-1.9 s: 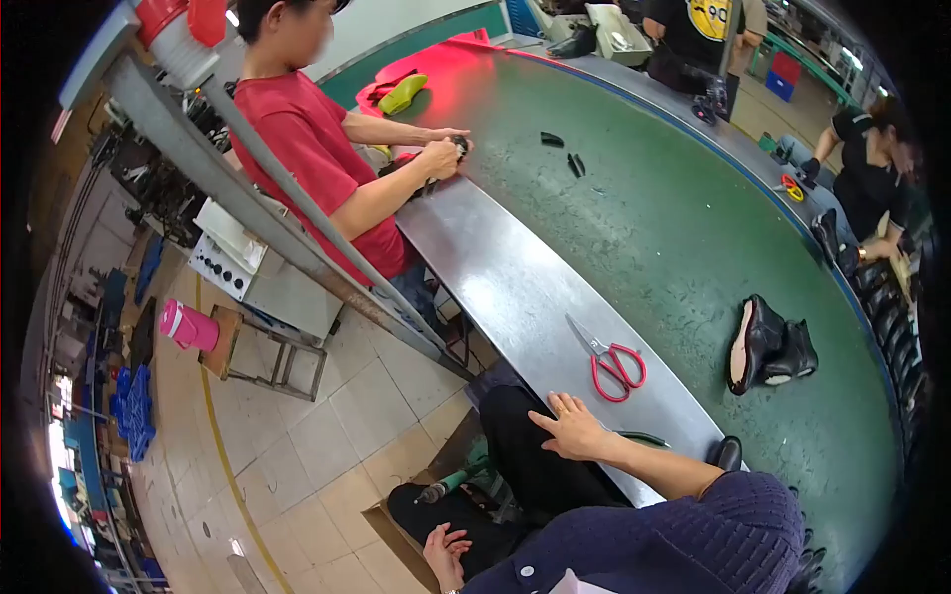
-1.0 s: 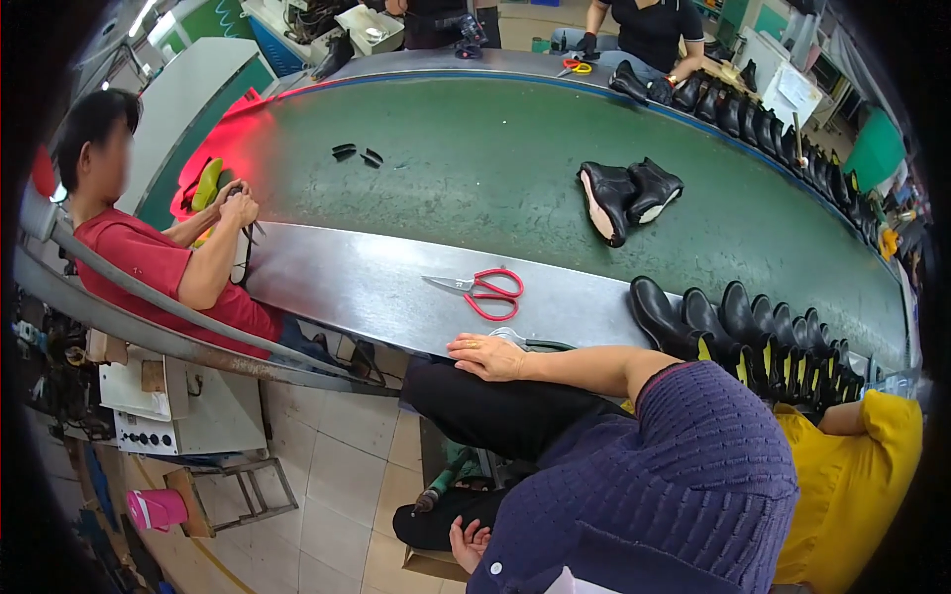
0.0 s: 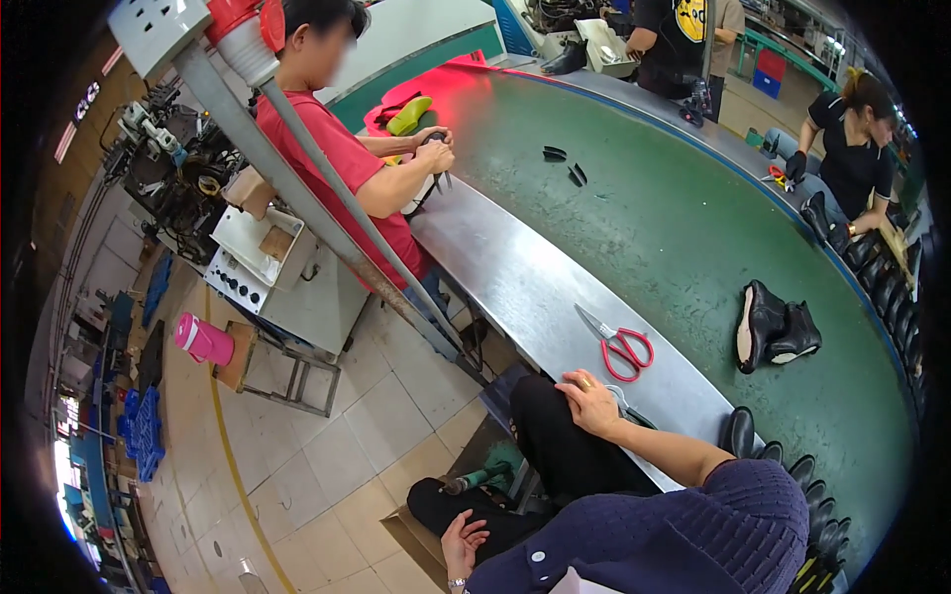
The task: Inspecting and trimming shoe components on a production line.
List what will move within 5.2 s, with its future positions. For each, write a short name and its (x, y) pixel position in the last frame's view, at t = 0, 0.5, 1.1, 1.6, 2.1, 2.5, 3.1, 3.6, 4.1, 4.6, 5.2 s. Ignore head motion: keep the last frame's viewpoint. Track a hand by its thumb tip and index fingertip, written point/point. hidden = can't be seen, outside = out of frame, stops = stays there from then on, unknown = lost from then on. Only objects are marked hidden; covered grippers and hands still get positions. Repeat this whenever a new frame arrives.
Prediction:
black leather boot on a last: (425, 175) (425, 175) (425, 175) (425, 175) (425, 175) (425, 175) (425, 175) (425, 175) (425, 175) (425, 175) (542, 255)
left hand: (458, 517)/(469, 513) (456, 519)/(466, 514) (425, 491)/(430, 495) (535, 357)/(530, 346) (577, 363)/(564, 336) (577, 364)/(566, 336) (572, 364)/(563, 338) (560, 364)/(552, 341) (561, 393)/(560, 383) (527, 487)/(524, 478) (521, 527)/(516, 522)
right hand: (570, 399)/(561, 387) (568, 402)/(558, 389) (608, 414)/(610, 388) (603, 416)/(606, 404) (607, 416)/(608, 406) (608, 416)/(609, 407) (606, 413)/(607, 405) (608, 413)/(609, 406) (615, 414)/(615, 405) (614, 361)/(610, 353) (547, 259)/(546, 223)

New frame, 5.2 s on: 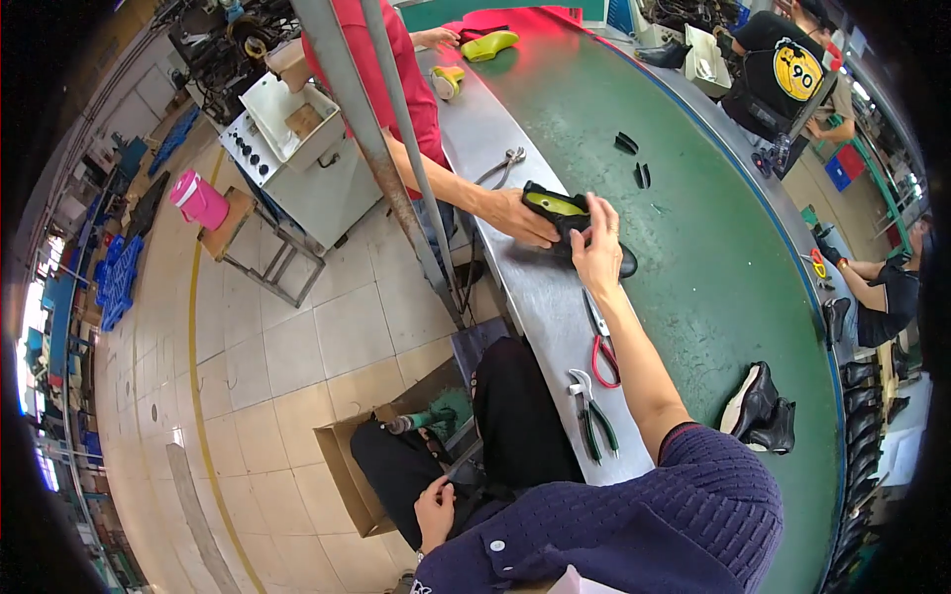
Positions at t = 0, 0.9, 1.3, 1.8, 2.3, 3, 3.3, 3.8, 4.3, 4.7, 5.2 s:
black leather boot on a last: (569, 226) (437, 408) (373, 477) (388, 495) (395, 482) (380, 498) (373, 501) (379, 499) (377, 504) (388, 496) (391, 491)
green-handled lasting pliers: (590, 411) (590, 411) (590, 411) (590, 411) (597, 401) (489, 506) (487, 503) (469, 504) (476, 506) (468, 507) (610, 413)
left hand: (449, 487)/(445, 480) (435, 448)/(381, 376) (448, 507)/(392, 431) (428, 483)/(412, 432) (419, 446)/(418, 438) (431, 461)/(431, 459) (436, 466)/(434, 467) (416, 454)/(424, 458) (431, 461)/(433, 467) (421, 449)/(428, 459) (414, 446)/(422, 455)
right hand: (577, 233)/(591, 197) (494, 354)/(494, 333) (418, 416)/(411, 403) (452, 512)/(437, 443) (595, 404)/(603, 387) (472, 497)/(514, 516) (476, 512)/(524, 513) (457, 510)/(501, 521) (463, 509)/(517, 513) (456, 503)/(508, 515) (625, 420)/(622, 397)

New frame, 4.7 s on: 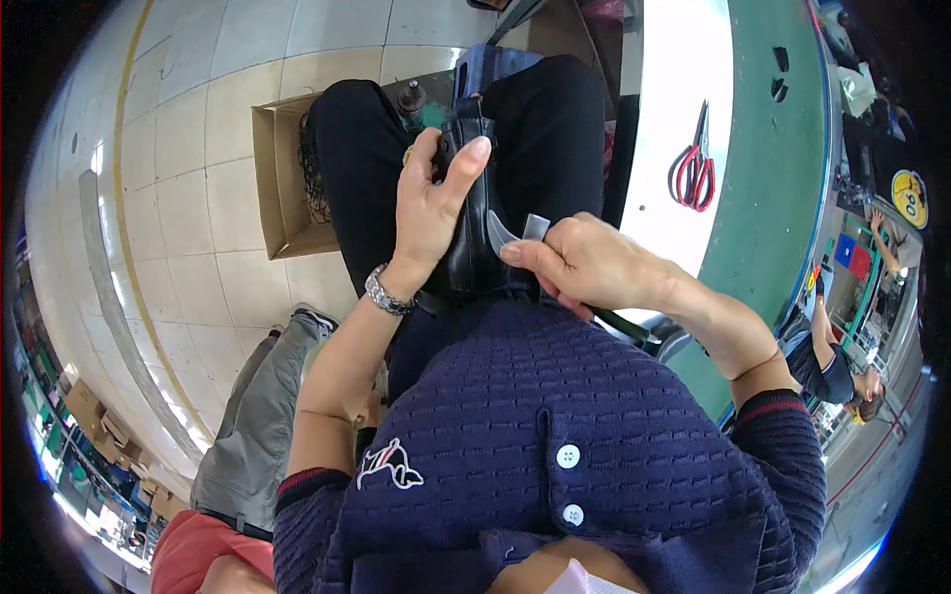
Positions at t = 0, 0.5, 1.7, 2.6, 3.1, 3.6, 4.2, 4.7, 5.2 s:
black leather boot on a last: (478, 208) (475, 200) (483, 208) (404, 130) (415, 173) (434, 162) (447, 169) stops
green-handled lasting pliers: (553, 270) (655, 228) (654, 244) (654, 244) (659, 270) (414, 40) (435, 64) outside (424, 43)
left hand: (482, 143)/(459, 164) (475, 132)/(460, 154) (491, 131)/(467, 160) (385, 183)/(383, 148) (400, 112)/(416, 125) (384, 78)/(387, 47) (405, 65)/(421, 43) (402, 57)/(410, 40) (395, 60)/(400, 37)
right hand: (504, 252)/(568, 298) (658, 244)/(667, 220) (495, 233)/(509, 220) (639, 234)/(664, 206) (640, 269)/(642, 250) (526, 144)/(509, 91) (495, 130)/(476, 75) (501, 84)/(458, 1) (486, 103)/(444, 34)

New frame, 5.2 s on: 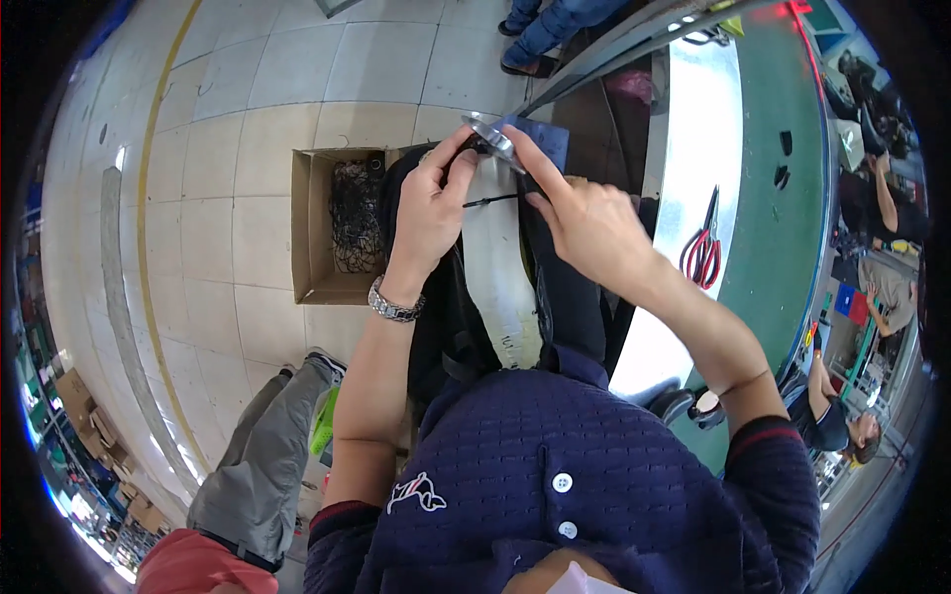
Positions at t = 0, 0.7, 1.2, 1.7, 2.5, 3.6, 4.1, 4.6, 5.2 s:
black leather boot on a last: (499, 255) (482, 256) (484, 254) (491, 259) (501, 265) (545, 227) (582, 160) (575, 154) (565, 172)
green-handled lasting pliers: (523, 166) (673, 255) (665, 300) (665, 300) hidden (657, 290) (690, 291) (664, 196) (641, 197)
red-handled scissors: (703, 247) (703, 247) (698, 245) (617, 313) (665, 279) (723, 271) stops
left hand: (469, 151)/(471, 126) (401, 202)/(406, 170) (471, 265)/(451, 269) (457, 276)/(448, 298) (484, 200)/(473, 189) (607, 259)/(605, 202) (609, 122)/(583, 116) (591, 192)/(574, 119) (571, 212)/(585, 137)
right hand: (546, 204)/(518, 138) (649, 276)/(676, 242) (695, 263)/(711, 258) (669, 363)/(590, 333) (657, 282)/(665, 275) (649, 298)/(666, 282) (699, 278)/(663, 254) (642, 200)/(626, 150) (624, 216)/(635, 165)

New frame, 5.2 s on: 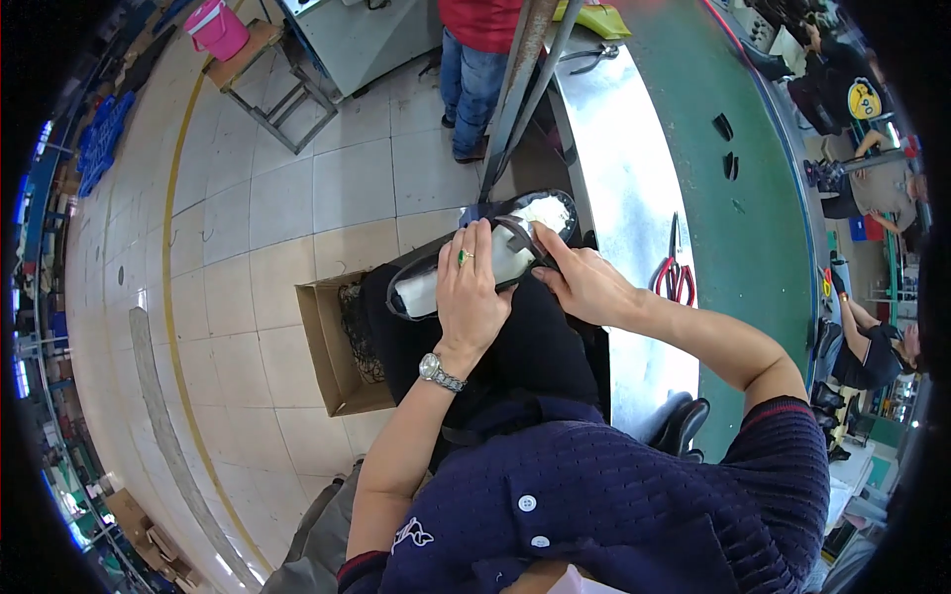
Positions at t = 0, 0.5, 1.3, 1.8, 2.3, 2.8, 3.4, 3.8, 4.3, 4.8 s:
black leather boot on a last: (483, 255) (480, 248) (477, 251) (477, 251) (482, 249) (479, 251) (479, 241) (474, 248) (478, 241) (465, 270)
green-handled lasting pliers: (541, 252) (542, 164) (529, 178) (520, 226) (540, 278) (526, 275) (492, 246) (480, 241) (451, 259) (477, 205)
left hand: (505, 285)/(483, 222) (509, 271)/(493, 221) (505, 271)/(489, 221) (506, 266)/(486, 223) (469, 236)/(461, 205) (470, 279)/(459, 232) (474, 279)/(464, 241) (456, 292)/(433, 238) (448, 299)/(425, 252) (444, 307)/(414, 247)
right hand: (542, 273)/(538, 225) (546, 217)/(530, 159) (540, 211)/(536, 151) (536, 237)/(520, 180) (530, 278)/(517, 243) (536, 287)/(518, 249) (513, 257)/(492, 198) (501, 263)/(475, 204) (475, 275)/(456, 215) (499, 230)/(479, 180)

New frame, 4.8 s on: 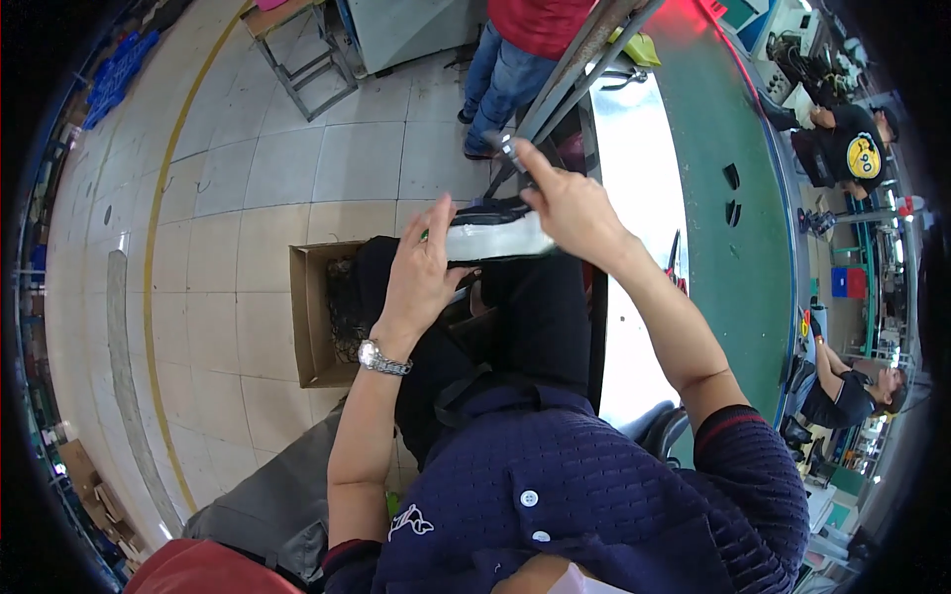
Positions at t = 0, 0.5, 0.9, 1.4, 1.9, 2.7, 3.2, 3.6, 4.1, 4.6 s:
black leather boot on a last: (490, 235) (433, 307) (453, 305) (461, 304) stops
green-handled lasting pliers: (523, 169) (511, 303) (462, 327) (480, 333) (432, 240) (441, 260) (466, 276) (479, 342) (445, 321) (454, 321)
left hand: (458, 271)/(447, 200) (411, 325)/(403, 316) (439, 336)/(414, 307) (430, 283)/(438, 259) (451, 285)/(436, 256) (458, 295)/(437, 256) (441, 305)/(434, 270) (415, 321)/(437, 292) (462, 337)/(435, 289) (431, 339)/(436, 308)
right hand: (531, 202)/(521, 152) (524, 326)/(505, 276) (502, 346)/(446, 307) (507, 347)/(463, 310) (479, 249)/(416, 224) (471, 275)/(417, 236) (505, 293)/(454, 260) (527, 329)/(448, 347) (478, 329)/(417, 304) (484, 339)/(431, 302)

